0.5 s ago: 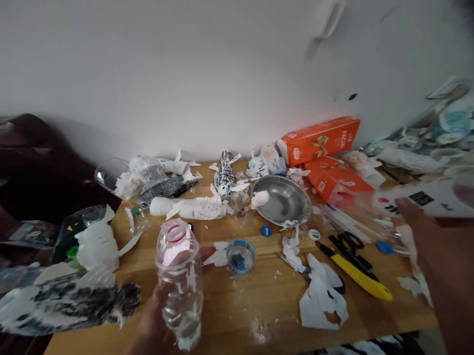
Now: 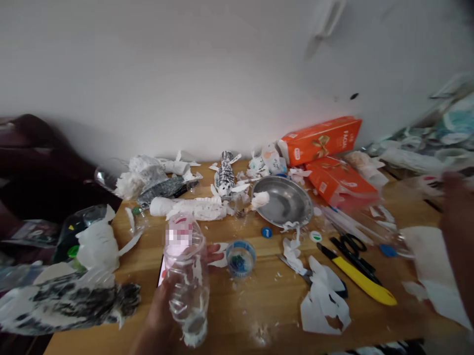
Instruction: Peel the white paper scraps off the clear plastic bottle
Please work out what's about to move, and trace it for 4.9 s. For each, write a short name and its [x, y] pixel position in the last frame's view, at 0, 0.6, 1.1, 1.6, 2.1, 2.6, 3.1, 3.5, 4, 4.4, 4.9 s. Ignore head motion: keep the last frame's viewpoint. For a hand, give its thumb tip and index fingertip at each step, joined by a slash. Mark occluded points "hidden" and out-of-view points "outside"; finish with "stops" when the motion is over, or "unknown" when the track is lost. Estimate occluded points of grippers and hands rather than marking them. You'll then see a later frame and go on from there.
clear plastic bottle with red neck ring: hidden [190, 273] [209, 289] [198, 288] [194, 282] [198, 282] [202, 275] [209, 275] [244, 273] [236, 275] [223, 272]
cut bottle piece with blue label: [240, 258] [240, 258] [240, 258] [240, 258] [240, 258] [212, 178] [203, 171] [206, 169] stops
plastic bottle with white label: hidden [208, 131] [207, 152] [208, 157] [221, 159] stops

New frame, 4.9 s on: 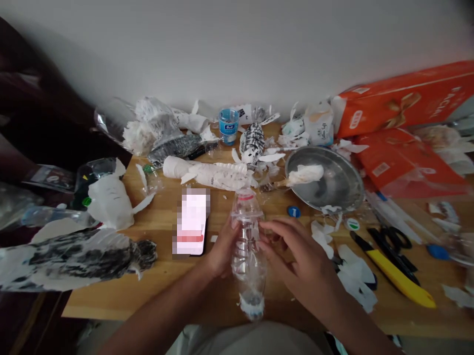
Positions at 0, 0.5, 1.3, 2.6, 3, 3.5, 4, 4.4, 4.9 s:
clear plastic bottle with red neck ring: [249, 252] [250, 252] [249, 240] [228, 236] [228, 233] [233, 232] [242, 239] [250, 248] [247, 238]
left hand: [240, 218]/[256, 208] [246, 226]/[248, 203] [249, 237]/[236, 202] [241, 252]/[206, 211] [248, 241]/[225, 218] [249, 241]/[215, 206] [245, 240]/[234, 209] [243, 226]/[250, 214] [248, 233]/[234, 203]
right hand: [266, 243]/[260, 227] [263, 240]/[260, 235] [262, 238]/[265, 223] [255, 239]/[249, 235] [252, 235]/[247, 241] [253, 236]/[252, 240] [262, 227]/[263, 230] [261, 236]/[259, 237] [265, 237]/[260, 240]

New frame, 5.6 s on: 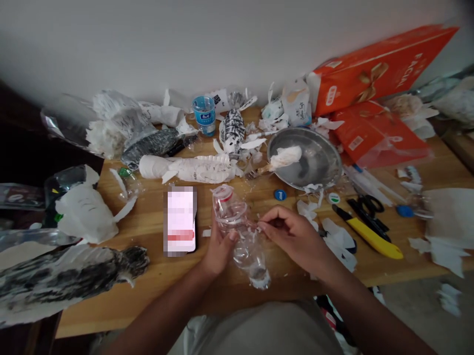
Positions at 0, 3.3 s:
left hand: [236, 230]/[237, 205] [224, 216]/[260, 226]
right hand: [259, 224]/[260, 225] [273, 159]/[281, 147]

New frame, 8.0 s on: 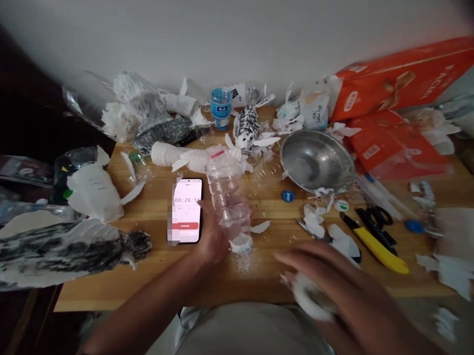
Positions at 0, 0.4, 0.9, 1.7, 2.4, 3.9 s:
clear plastic bottle with red neck ring: [229, 199] [216, 197] [220, 202] [224, 208] [219, 206] [235, 186]
small white tape roll: [310, 296] [271, 250] [268, 244] [261, 250] [279, 253] [264, 257]
left hand: [202, 197]/[240, 199] [214, 213]/[233, 198] [223, 217]/[230, 205] [234, 223]/[227, 206] [216, 209]/[228, 198] [243, 222]/[235, 183]
right hand: [310, 287]/[278, 256] [274, 247]/[261, 228] [281, 247]/[258, 230] [263, 247]/[258, 226] [293, 254]/[267, 230] [258, 243]/[251, 230]

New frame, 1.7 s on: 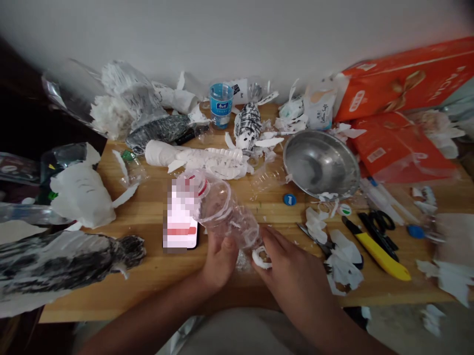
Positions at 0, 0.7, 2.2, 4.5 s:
clear plastic bottle with red neck ring: [224, 212] [218, 210] [236, 190] [248, 256]
small white tape roll: [262, 257] [282, 262] [267, 269] [279, 247]
left hand: [234, 231]/[227, 210] [215, 215]/[228, 201] [247, 234]/[235, 186] [256, 229]/[246, 197]
right hand: [264, 254]/[259, 232] [297, 264]/[269, 238] [260, 252]/[253, 239] [279, 249]/[260, 228]

